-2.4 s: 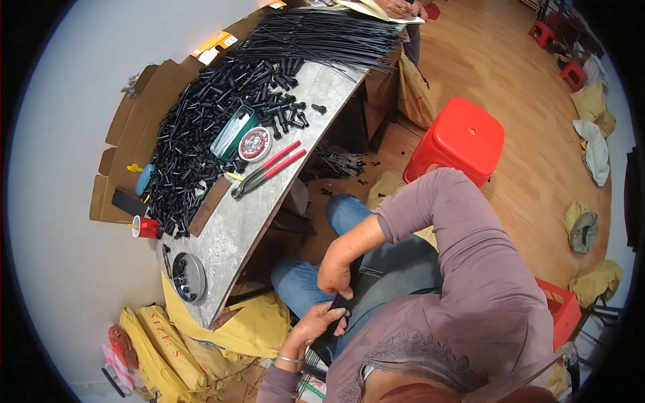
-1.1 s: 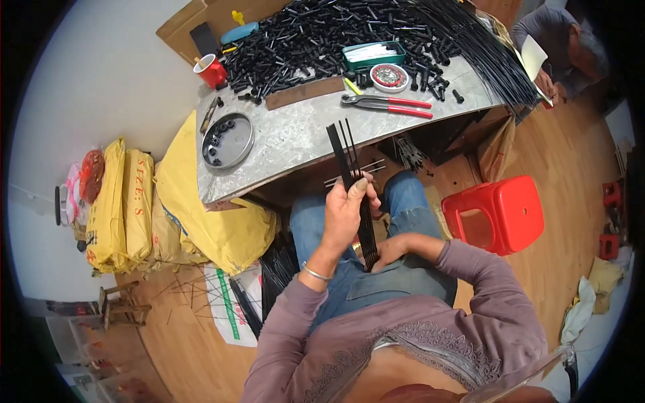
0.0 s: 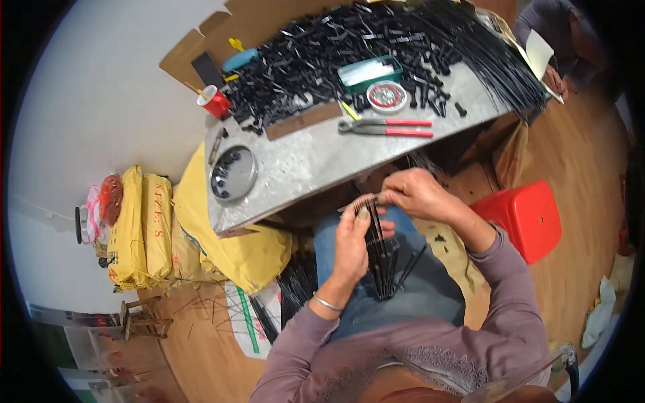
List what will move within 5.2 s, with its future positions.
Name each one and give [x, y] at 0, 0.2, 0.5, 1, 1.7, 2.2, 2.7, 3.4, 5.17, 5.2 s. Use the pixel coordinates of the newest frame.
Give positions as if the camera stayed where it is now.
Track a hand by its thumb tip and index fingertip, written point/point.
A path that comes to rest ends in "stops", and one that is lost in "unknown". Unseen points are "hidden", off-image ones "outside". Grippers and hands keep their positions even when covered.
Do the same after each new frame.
bundle of black umbrella ribs: [379, 252] [377, 253] [377, 254] [374, 238] [387, 231] [384, 236] [383, 240] [378, 239] [367, 259] [367, 259]
long black plastic umbrella runner: hidden hidden hidden hidden hidden [333, 47] [328, 81] [317, 164] [323, 221] [322, 221]
short black plastic umbrella cap: hidden hidden hidden hidden hidden hidden hidden [334, 151] [345, 210] [345, 210]
left hand: [365, 209]/[372, 199] [365, 214]/[371, 206] [366, 218]/[371, 206] [321, 67]/[323, 73] [357, 38]/[344, 37] [344, 52]/[334, 53] [331, 66]/[329, 65] [332, 152]/[332, 143] [337, 206]/[335, 199] [338, 205]/[335, 198]
right hand: [385, 196]/[392, 196] [389, 202]/[386, 204] [368, 242]/[356, 239] [359, 220]/[349, 224] [373, 211]/[362, 217] [368, 217]/[357, 221] [365, 221]/[354, 225] [367, 217]/[355, 214] [357, 230]/[351, 236] [357, 230]/[351, 236]

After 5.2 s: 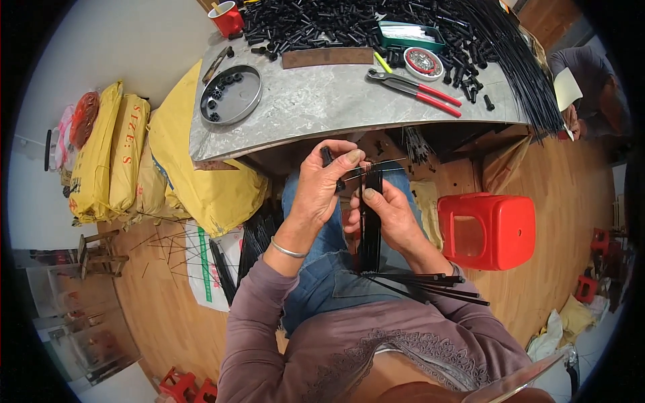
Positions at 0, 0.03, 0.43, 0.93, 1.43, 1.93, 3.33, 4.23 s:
long black plastic umbrella runner: [332, 167] [331, 167] [327, 163] [329, 163] [326, 187] [329, 192] [300, 157] [358, 149]
short black plastic umbrella cap: [361, 161] [361, 161] [361, 163] [363, 166] [350, 158] [344, 162] [354, 163] hidden
left hand: [354, 154]/[351, 146] [355, 154]/[351, 146] [353, 152]/[349, 147] [357, 156]/[352, 151] [347, 176]/[347, 166] [347, 182]/[346, 169] [286, 125]/[313, 125] [360, 139]/[368, 133]
right hand: [368, 187]/[357, 192] [368, 186]/[357, 192] [368, 187]/[358, 191] [365, 189]/[358, 194] [364, 187]/[354, 189] [353, 200]/[350, 204] [356, 198]/[355, 173] [357, 193]/[356, 188]

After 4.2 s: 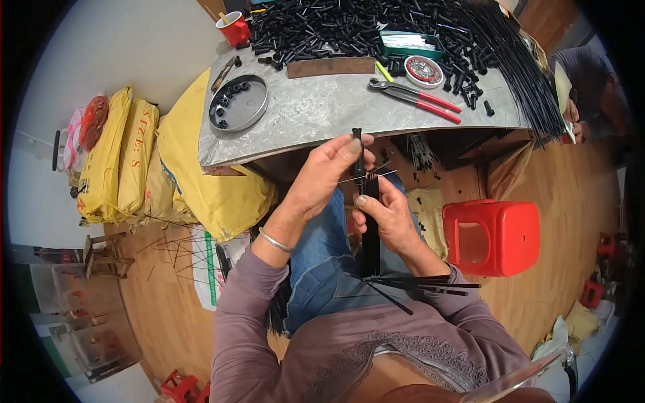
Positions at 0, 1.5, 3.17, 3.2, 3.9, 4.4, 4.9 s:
bundle of black umbrella ribs: [371, 228] [371, 226] [350, 193] [350, 193] [344, 199] stops
long black plastic umbrella runner: [359, 156] [351, 155] [359, 140] [359, 139] [344, 142] stops
left hand: [360, 146]/[369, 140] [363, 184]/[359, 167] [365, 166]/[359, 147] [364, 166]/[359, 148] [351, 169]/[344, 153] [350, 172]/[344, 157] [351, 170]/[347, 158]
right hand: [358, 198]/[358, 194] [362, 192]/[356, 188] [360, 176]/[366, 154] [360, 175]/[367, 154] [349, 185]/[355, 190] [350, 186]/[356, 191] [345, 186]/[360, 193]

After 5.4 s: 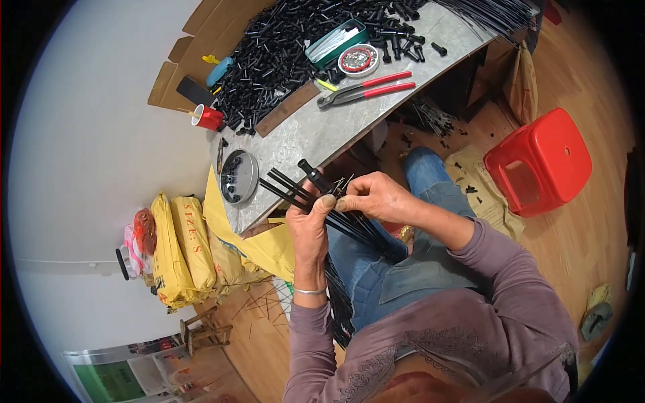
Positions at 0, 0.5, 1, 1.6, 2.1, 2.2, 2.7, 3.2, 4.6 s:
long black plastic umbrella runner: [315, 178] [323, 184] [328, 176] [331, 174] [319, 172] [315, 174] [308, 176] [313, 174] [307, 179]
red-handled pincers: [365, 91] [365, 91] [365, 91] [365, 91] [365, 91] [365, 91] [365, 91] [365, 91] [377, 175]
left hand: [329, 195]/[323, 179] [333, 204]/[333, 186] [325, 190]/[346, 180] [328, 187]/[354, 179] [317, 185]/[341, 177] [311, 186]/[336, 177] [308, 189]/[328, 177] [314, 190]/[332, 178] [311, 192]/[333, 189]
right hand: [339, 205]/[356, 209] [344, 212]/[357, 205] [343, 209]/[342, 191] [346, 205]/[341, 190] [335, 203]/[338, 190] [334, 202]/[332, 181] [340, 190]/[341, 193] [346, 177]/[349, 183] [404, 176]/[389, 167]

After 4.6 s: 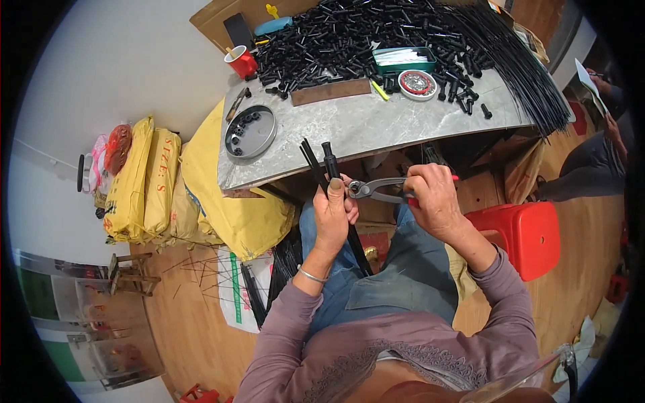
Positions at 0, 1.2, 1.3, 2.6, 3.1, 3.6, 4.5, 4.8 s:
bundle of black umbrella ribs: [341, 209] [350, 209] [349, 209] [347, 210] [350, 215] [354, 216] [355, 213] [357, 211]
long black plastic umbrella runner: [332, 163] [348, 164] [347, 164] [352, 169] [356, 177] [360, 175] [363, 172] [366, 170]
red-handled pincers: [398, 188] [404, 218] [403, 217] [407, 224] [412, 245] [418, 243] [411, 244] [420, 232]
left hand: [334, 177]/[349, 184] [349, 182]/[363, 188] [349, 182]/[363, 187] [347, 187]/[367, 195] [349, 193]/[371, 201] [353, 195]/[373, 201] [352, 190]/[376, 204] [354, 186]/[378, 200]
right hand: [417, 200]/[413, 186] [415, 234]/[403, 204] [418, 234]/[406, 201] [419, 257]/[411, 239] [423, 270]/[427, 266] [428, 274]/[422, 262] [409, 258]/[416, 271] [419, 251]/[438, 258]

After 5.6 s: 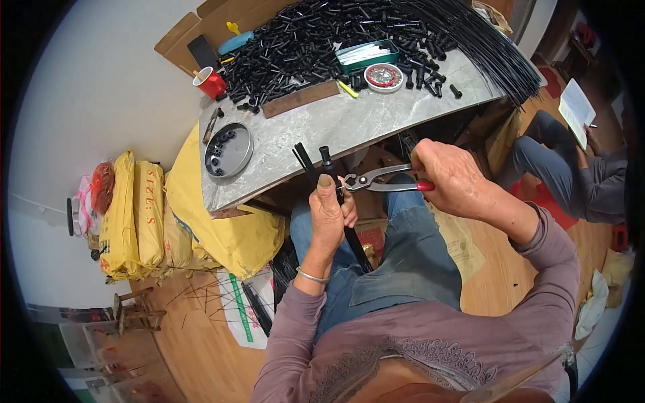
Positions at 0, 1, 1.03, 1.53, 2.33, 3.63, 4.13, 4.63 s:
red-handled pincers: [395, 179] [393, 182] [393, 182] [393, 201] [402, 226] [402, 213] [404, 202] [395, 225]
left hand: [321, 176]/[347, 190] [326, 178]/[345, 188] [329, 177]/[345, 188] [338, 173]/[341, 186] [326, 180]/[352, 189] [332, 190]/[351, 191] [334, 191]/[354, 194] [330, 186]/[357, 195]
right hand: [426, 180]/[425, 164] [417, 193]/[412, 174] [418, 195]/[413, 176] [404, 216]/[412, 202] [415, 249]/[414, 249] [429, 225]/[421, 225] [425, 217]/[417, 199] [406, 238]/[395, 244]

